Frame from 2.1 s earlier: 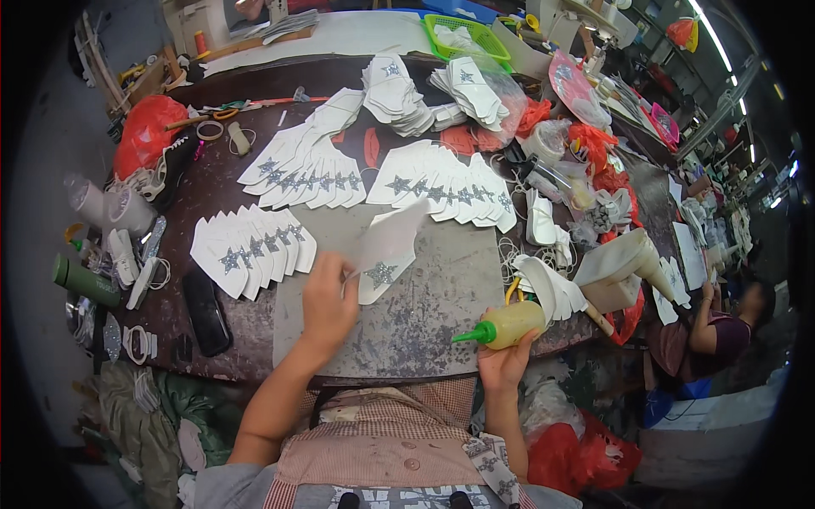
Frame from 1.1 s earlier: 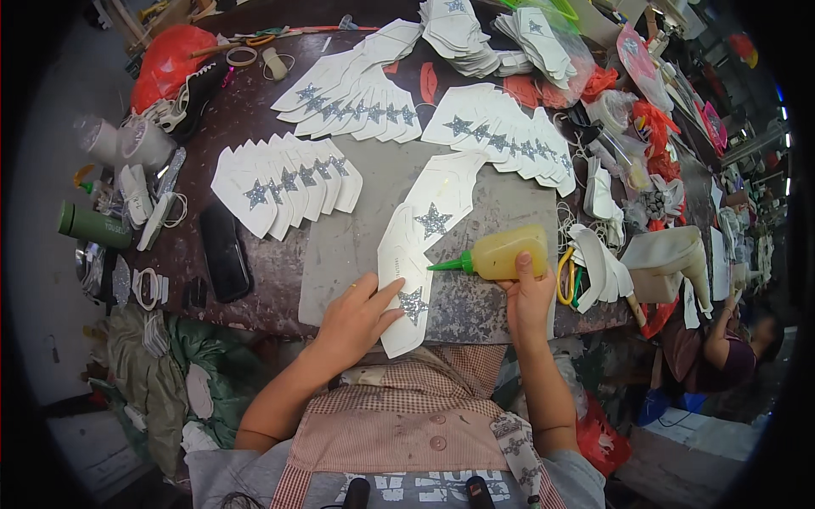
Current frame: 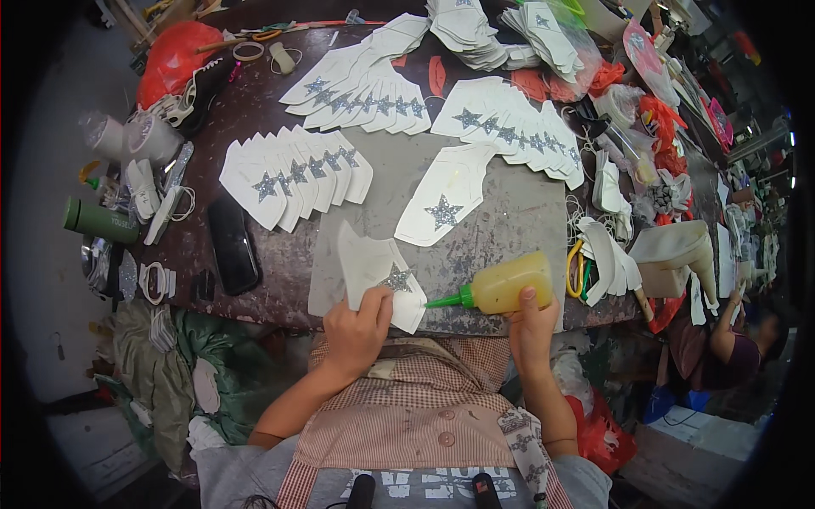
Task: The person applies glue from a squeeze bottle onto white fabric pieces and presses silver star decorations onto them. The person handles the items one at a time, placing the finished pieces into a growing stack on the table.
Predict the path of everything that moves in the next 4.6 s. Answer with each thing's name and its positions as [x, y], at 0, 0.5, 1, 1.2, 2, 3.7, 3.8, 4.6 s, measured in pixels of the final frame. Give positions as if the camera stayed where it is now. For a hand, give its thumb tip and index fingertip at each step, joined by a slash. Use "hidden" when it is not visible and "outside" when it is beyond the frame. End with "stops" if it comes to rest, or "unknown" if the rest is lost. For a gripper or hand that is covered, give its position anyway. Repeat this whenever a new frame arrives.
yellow glue squeeze bottle with green nozzle: [507, 285] [495, 316] [560, 263] [559, 265] [564, 273] [521, 289] [518, 286] [462, 343]
white fabric piece with silver star: [381, 275] [376, 270] [235, 192] stops
white fabric piece with silver star: [444, 193] [444, 193] [444, 193] [444, 193] [427, 234] [369, 263] [370, 262] [376, 268]
left hand: [387, 300]/[384, 296] [387, 299]/[384, 295] [239, 218]/[220, 198] [230, 205]/[215, 181] [411, 244]/[385, 187] [384, 291]/[380, 277] [381, 290]/[378, 279] [378, 296]/[376, 286]
right hand: [532, 284]/[523, 272] [510, 325]/[511, 306] [587, 276]/[575, 250] [585, 278]/[572, 251] [590, 283]/[572, 255] [536, 296]/[528, 278] [538, 290]/[530, 273] [493, 348]/[489, 323]

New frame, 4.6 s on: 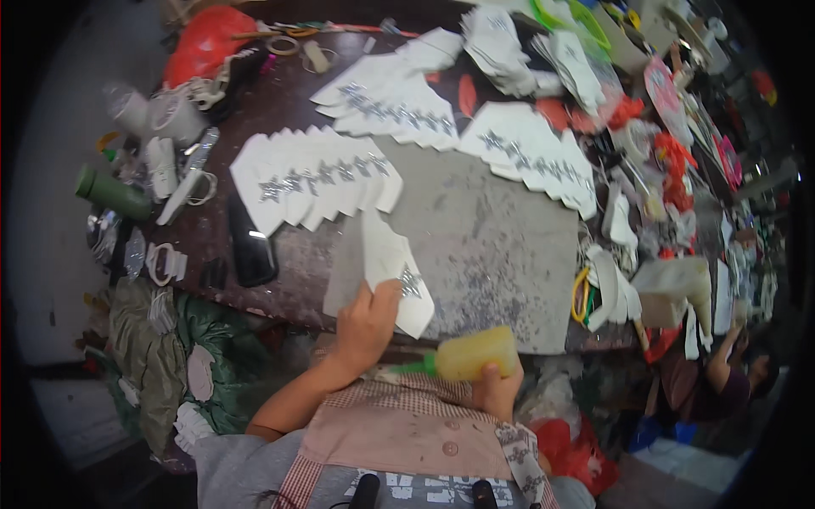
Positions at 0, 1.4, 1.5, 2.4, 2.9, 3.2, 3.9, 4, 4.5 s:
yellow glue squeeze bottle with green nozzle: [471, 355] [639, 337] stops
white fabric piece with silver star: [396, 274] [249, 178] stops
white fabric piece with silver star: [485, 131] [485, 131] [485, 131] [499, 208] [431, 318] [421, 315] [420, 317] [420, 317] [429, 315]
curved white fabric strip: hidden hidden hidden hidden [589, 294] [434, 288] [445, 294] [444, 295] [468, 294]
left hand: [395, 301]/[395, 291] [441, 290]/[449, 268] [456, 220]/[466, 208] [485, 210]/[421, 112] [414, 364]/[432, 327] [422, 363]/[424, 323] [425, 365]/[425, 326] [426, 365]/[425, 326] [441, 373]/[434, 306]
right hand: [499, 362]/[497, 339] [628, 365]/[624, 333] [616, 364]/[591, 344] [588, 288]/[602, 273] [582, 296]/[582, 285] [436, 285]/[443, 291] [432, 287]/[437, 295] [431, 290]/[437, 295] [485, 294]/[492, 300]

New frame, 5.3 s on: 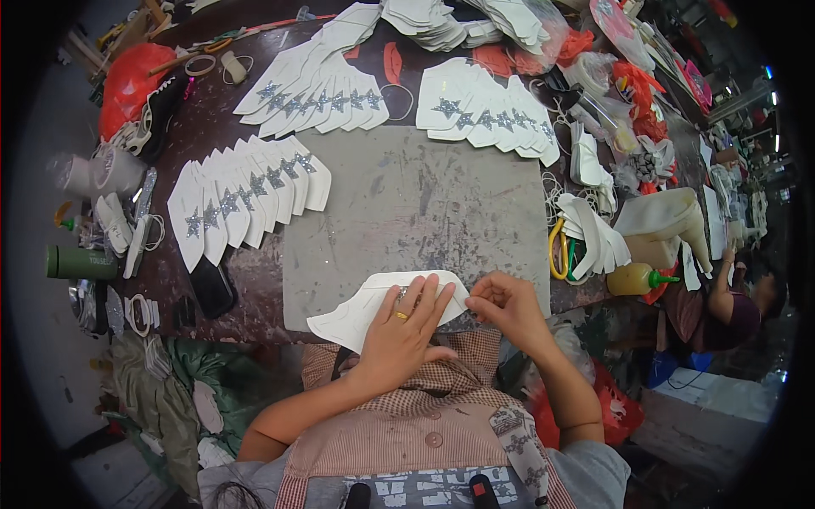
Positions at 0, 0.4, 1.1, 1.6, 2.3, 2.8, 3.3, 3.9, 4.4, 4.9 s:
white fabric piece with silver star: [388, 312] [390, 303] [224, 301] stops
white fabric piece with silver star: [439, 98] [439, 98] [439, 98] [427, 108] [409, 219] [400, 309] [399, 310] [401, 312] [406, 311] [399, 307]
white fabric piece with silver star: hidden hidden [477, 100] [449, 109] [437, 187] [417, 197] stops
curved white fabric strip: [433, 276] [427, 275] hidden hidden [229, 259] stops
curved white fabric strip: hidden hidden [584, 215] [509, 269] [527, 275] [471, 274] [412, 282] [414, 279] [438, 282] [437, 280]
left hand: [454, 357]/[447, 290] [392, 316]/[377, 275] [347, 151]/[393, 112] [436, 110]/[451, 94] [416, 250]/[419, 215] [412, 356]/[408, 323] [410, 357]/[398, 310] [415, 355]/[399, 310] [417, 354]/[399, 307] [444, 352]/[407, 288]
right hand: [470, 303]/[474, 299] [454, 320]/[456, 304] [580, 231]/[587, 222] [501, 258]/[503, 253] [527, 248]/[530, 246] [473, 274]/[474, 270] [405, 276]/[413, 282] [405, 275]/[413, 285] [449, 282]/[455, 281] [447, 280]/[459, 279]

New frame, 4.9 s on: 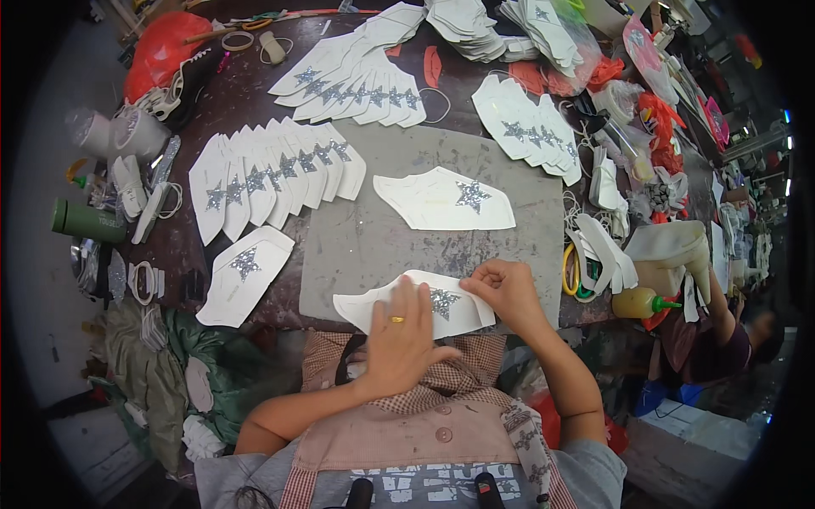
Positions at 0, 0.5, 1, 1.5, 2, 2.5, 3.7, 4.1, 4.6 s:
white fabric piece with silver star: [414, 305] [412, 307] [411, 306] [414, 307] [418, 307] [261, 269] [253, 273] stops
white fabric piece with silver star: [446, 200] [446, 200] [446, 200] [446, 200] [446, 200] [446, 200] [412, 299] stops
curved white fabric strip: [456, 282] [460, 283] [458, 282] [457, 278] [458, 278] hidden [261, 232] stops
curved white fabric strip: hidden hidden hidden hidden hidden hidden [516, 250] [422, 271] [429, 270]
left hand: [452, 354]/[426, 287] [454, 363]/[464, 301] [454, 351]/[465, 298] [398, 308]/[384, 275] [403, 296]/[399, 259] [300, 243]/[289, 213] [409, 356]/[406, 313] [417, 353]/[415, 309] [422, 352]/[417, 310]
right hand: [465, 284]/[476, 285] [489, 310]/[496, 308] [492, 321]/[498, 316] [413, 282]/[415, 269] [412, 272]/[418, 263] [507, 284]/[510, 279] [525, 261]/[522, 253] [416, 268]/[422, 270] [421, 269]/[428, 273]

